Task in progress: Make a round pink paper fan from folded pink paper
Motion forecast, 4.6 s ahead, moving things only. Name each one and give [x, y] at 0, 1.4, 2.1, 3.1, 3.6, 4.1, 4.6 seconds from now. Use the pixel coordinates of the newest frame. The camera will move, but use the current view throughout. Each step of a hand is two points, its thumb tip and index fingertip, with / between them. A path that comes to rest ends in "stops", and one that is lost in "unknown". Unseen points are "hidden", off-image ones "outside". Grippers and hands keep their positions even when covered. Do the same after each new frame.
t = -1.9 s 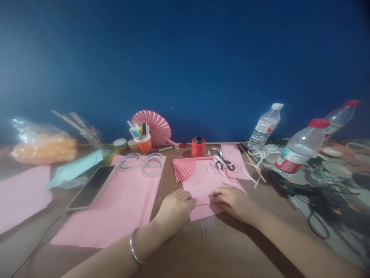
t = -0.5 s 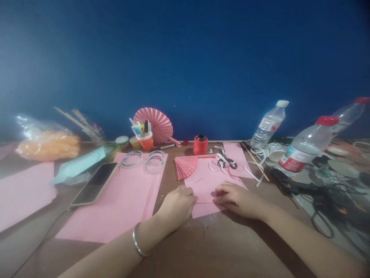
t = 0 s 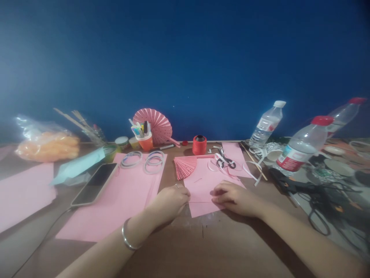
folded pink paper strip: [201, 198] [200, 199] [199, 198] [206, 197] [209, 195] [204, 190] [203, 189]
left hand: [187, 201]/[189, 205] [192, 202]/[194, 203] [177, 207]/[183, 206] [194, 230]/[200, 199] [197, 200]/[199, 197] [197, 199]/[197, 194] [195, 193]/[194, 193]
right hand: [219, 203]/[212, 204] [213, 202]/[208, 202] [213, 201]/[210, 204] [233, 197]/[228, 201] [227, 191]/[224, 188] [216, 179]/[214, 179] [212, 184]/[211, 185]

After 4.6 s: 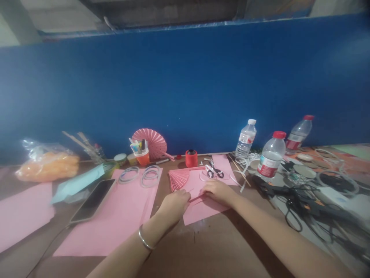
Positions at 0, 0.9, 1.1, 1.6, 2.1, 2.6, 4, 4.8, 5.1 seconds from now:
left hand: [187, 202]/[187, 202] [190, 204]/[195, 204] [188, 205]/[193, 206] [188, 211]/[193, 209] [199, 219]/[199, 206] [201, 219]/[199, 206] [194, 204]/[196, 205] [193, 203]/[196, 204] [192, 206]/[195, 207]
right hand: [203, 193]/[202, 195] [212, 193]/[212, 195] [213, 193]/[213, 198] [218, 194]/[213, 197] [213, 196]/[213, 197] [206, 220]/[196, 196] [213, 194]/[210, 196] stops

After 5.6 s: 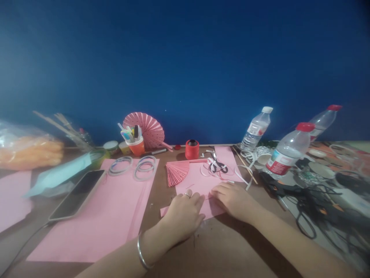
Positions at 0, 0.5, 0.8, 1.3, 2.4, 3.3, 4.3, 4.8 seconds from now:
folded pink paper strip: [204, 198] [203, 200] [205, 200] [203, 201] [190, 205] [186, 200] [182, 195] [187, 190]
left hand: [203, 215]/[205, 197] [204, 217]/[203, 200] [204, 217]/[204, 197] [204, 219]/[200, 206] [161, 223]/[162, 218] [178, 203]/[179, 204] unknown
right hand: [217, 197]/[212, 197] [212, 201]/[205, 195] [225, 194]/[216, 191] [204, 170]/[209, 182] [203, 178]/[210, 188] [195, 199]/[194, 201] [204, 189]/[202, 190] [195, 193]/[197, 195]

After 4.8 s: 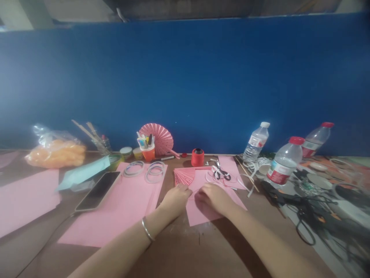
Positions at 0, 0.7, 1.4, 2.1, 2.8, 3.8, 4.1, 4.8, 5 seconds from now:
folded pink paper strip: [194, 192] [198, 191] [198, 194] [199, 195] [198, 195] [197, 191] [200, 196] stops
left hand: [187, 197]/[189, 198] [194, 195]/[195, 197] [186, 200]/[190, 203] [187, 201]/[192, 203] [194, 196]/[194, 196] [193, 193]/[188, 199] [195, 197]/[191, 201] [193, 192]/[191, 197] [193, 194]/[189, 196]
right hand: [200, 195]/[202, 198] [204, 192]/[204, 195] [204, 193]/[205, 197] [204, 194]/[205, 198] [204, 192]/[201, 192] [205, 194]/[202, 192] [208, 193]/[205, 195] [205, 192]/[203, 194] [205, 192]/[203, 194]

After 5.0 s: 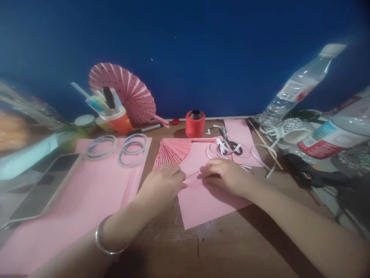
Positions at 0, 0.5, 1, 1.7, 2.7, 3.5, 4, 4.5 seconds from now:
folded pink paper strip: [194, 184] [193, 179] [193, 182] [192, 179] [195, 179] [197, 179] [199, 179] [200, 180]
left hand: [185, 184]/[180, 185] [186, 183]/[185, 185] [179, 184]/[181, 187] [166, 184]/[172, 187] [172, 188]/[183, 185] [177, 193]/[181, 196] [191, 199]/[196, 191] [192, 200]/[194, 189]
right hand: [204, 179]/[201, 181] [204, 179]/[204, 182] [209, 180]/[205, 183] [207, 181]/[205, 184] [210, 179]/[205, 181] [215, 176]/[217, 181] [213, 178]/[214, 182] [208, 176]/[208, 179]

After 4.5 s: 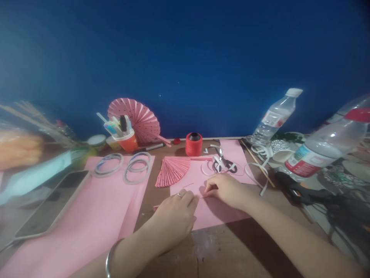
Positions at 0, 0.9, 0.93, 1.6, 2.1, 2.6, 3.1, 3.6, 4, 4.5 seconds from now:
folded pink paper strip: [200, 196] [197, 198] [197, 198] [198, 200] [199, 199] [200, 197] [200, 198] [202, 199] [198, 198] [193, 200]
left hand: [193, 216]/[195, 205] [189, 204]/[190, 204] [188, 204]/[189, 204] [187, 205]/[194, 203] [185, 209]/[191, 207] [186, 209]/[194, 207] [184, 208]/[200, 200] [183, 209]/[200, 200] [183, 210]/[191, 209] [173, 213]/[181, 213]
right hand: [207, 193]/[208, 196] [211, 196]/[206, 194] [208, 197]/[205, 196] [213, 193]/[214, 196] [216, 194]/[216, 200] [207, 197]/[206, 202] [205, 189]/[208, 192] [218, 188]/[222, 190] [201, 197]/[201, 204] [201, 198]/[201, 202]

